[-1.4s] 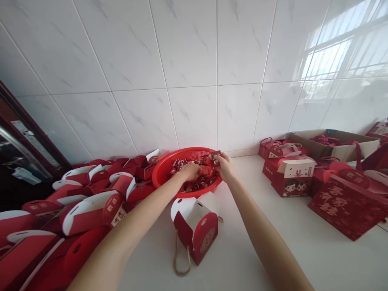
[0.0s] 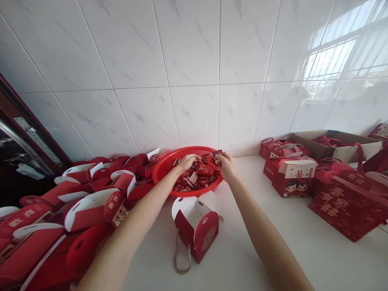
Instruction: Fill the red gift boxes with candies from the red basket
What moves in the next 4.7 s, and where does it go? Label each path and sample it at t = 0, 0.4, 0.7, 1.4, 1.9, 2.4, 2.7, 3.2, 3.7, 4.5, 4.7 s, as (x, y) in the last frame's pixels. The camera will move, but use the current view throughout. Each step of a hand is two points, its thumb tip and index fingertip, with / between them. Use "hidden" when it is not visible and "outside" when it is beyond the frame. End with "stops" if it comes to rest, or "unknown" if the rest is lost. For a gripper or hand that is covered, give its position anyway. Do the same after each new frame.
red gift box with rope handles: (197, 227) (197, 227) (197, 227) (197, 227) (197, 227) (197, 227) (197, 227) (202, 235) (201, 226) (201, 222) (201, 222)
handful of red wrapped candies: (217, 158) (218, 157) (218, 156) (218, 156) (215, 160) (210, 165) (222, 171) (206, 193) (198, 203) (201, 198) (201, 198)
left hand: (195, 160)/(201, 161) (203, 167)/(204, 167) (211, 167)/(208, 165) (198, 157)/(200, 152) (188, 164)/(191, 167) (184, 164)/(188, 174) (189, 187)/(183, 195) (176, 233)/(180, 224) (173, 229)/(180, 221) (174, 224)/(193, 200) (174, 225)/(191, 202)
right hand: (214, 154)/(218, 157) (217, 154)/(221, 156) (217, 154)/(220, 156) (214, 152)/(217, 151) (210, 158)/(210, 150) (202, 167)/(207, 153) (215, 176)/(212, 162) (208, 203)/(195, 201) (201, 209)/(192, 207) (198, 204)/(199, 203) (194, 206)/(198, 203)

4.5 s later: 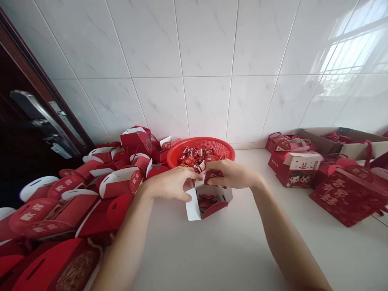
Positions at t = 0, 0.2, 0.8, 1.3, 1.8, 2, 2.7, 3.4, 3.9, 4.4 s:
red gift box with rope handles: (209, 200) (209, 200) (209, 200) (210, 199) (210, 201) (210, 201) (211, 203) (210, 206) (214, 211) (219, 214)
handful of red wrapped candies: (212, 177) (212, 177) (210, 171) (214, 169) (211, 195) (210, 199) hidden hidden hidden hidden
left hand: (189, 197)/(203, 181) (189, 198)/(202, 182) (188, 198)/(198, 188) (189, 199)/(201, 184) (189, 199)/(201, 183) (189, 199)/(201, 184) (199, 201)/(197, 188) (199, 201)/(195, 190) (202, 202)/(204, 189) (220, 203)/(210, 203)
right hand: (210, 182)/(211, 181) (206, 183)/(210, 181) (203, 183)/(207, 175) (203, 177)/(210, 174) (210, 186)/(202, 180) (210, 189)/(203, 183) (215, 191)/(232, 199) (221, 212)/(217, 195) (224, 224)/(213, 200) (222, 202)/(224, 188)

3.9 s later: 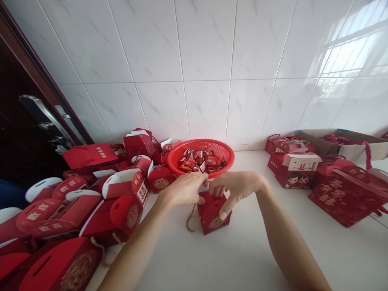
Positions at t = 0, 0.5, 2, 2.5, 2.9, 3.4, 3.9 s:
red gift box with rope handles: (213, 211) (218, 214) (248, 208) (310, 199) (309, 197) (314, 198) (314, 198)
left hand: (201, 202)/(204, 190) (220, 203)/(210, 203) (218, 205)/(217, 197) (244, 276)/(227, 265) unknown
right hand: (223, 223)/(213, 200) (222, 202)/(223, 189) (254, 197)/(249, 199) (315, 187)/(299, 185) (304, 190)/(295, 185) (187, 215)/(182, 195) (151, 206)/(171, 183)

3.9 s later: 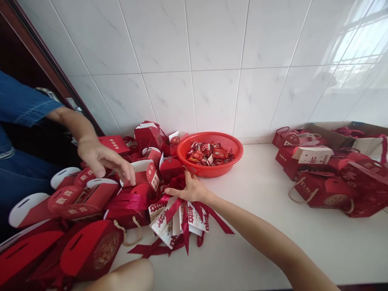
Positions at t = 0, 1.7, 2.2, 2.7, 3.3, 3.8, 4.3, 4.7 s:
bundle of red ribbons: (182, 204) hidden outside outside outside hidden hidden hidden
left hand: (113, 156)/(123, 180) (186, 248)/(227, 211) (226, 261)/(235, 261) (227, 266)/(234, 256) (225, 237)/(229, 238) (209, 225)/(215, 230) (218, 182)/(226, 181) (182, 157)/(181, 152)

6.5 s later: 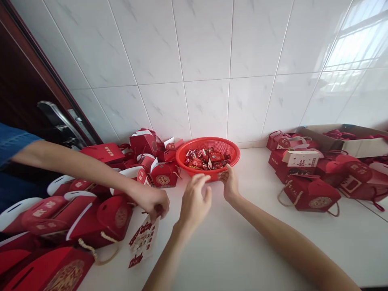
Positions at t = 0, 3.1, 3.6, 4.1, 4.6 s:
right hand: (226, 163)/(223, 172) (217, 166)/(216, 168) (208, 156)/(208, 152) (207, 155)/(207, 156) (204, 154)/(206, 156)

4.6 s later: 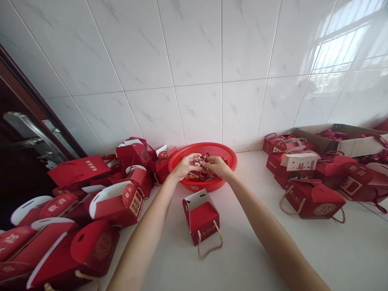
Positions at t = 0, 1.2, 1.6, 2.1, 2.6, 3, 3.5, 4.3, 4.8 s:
handful of red wrapped candies: (204, 161) (208, 163) (208, 161) (207, 160) (210, 153) (212, 152) (214, 152) (212, 153) (210, 154)
left hand: (203, 170)/(203, 156) (192, 179)/(198, 169) (194, 164)/(200, 158) (199, 165)/(204, 152) (190, 162)/(194, 157) (202, 178)/(207, 174) (197, 180)/(201, 179) (199, 158)/(199, 157) (205, 157)/(203, 156)
right hand: (199, 163)/(202, 164) (207, 167)/(205, 166) (209, 167)/(207, 159) (207, 168)/(205, 157) (210, 152)/(208, 157) (214, 152)/(211, 153) (215, 151)/(213, 151) (211, 154)/(213, 155) (210, 155)/(211, 153)

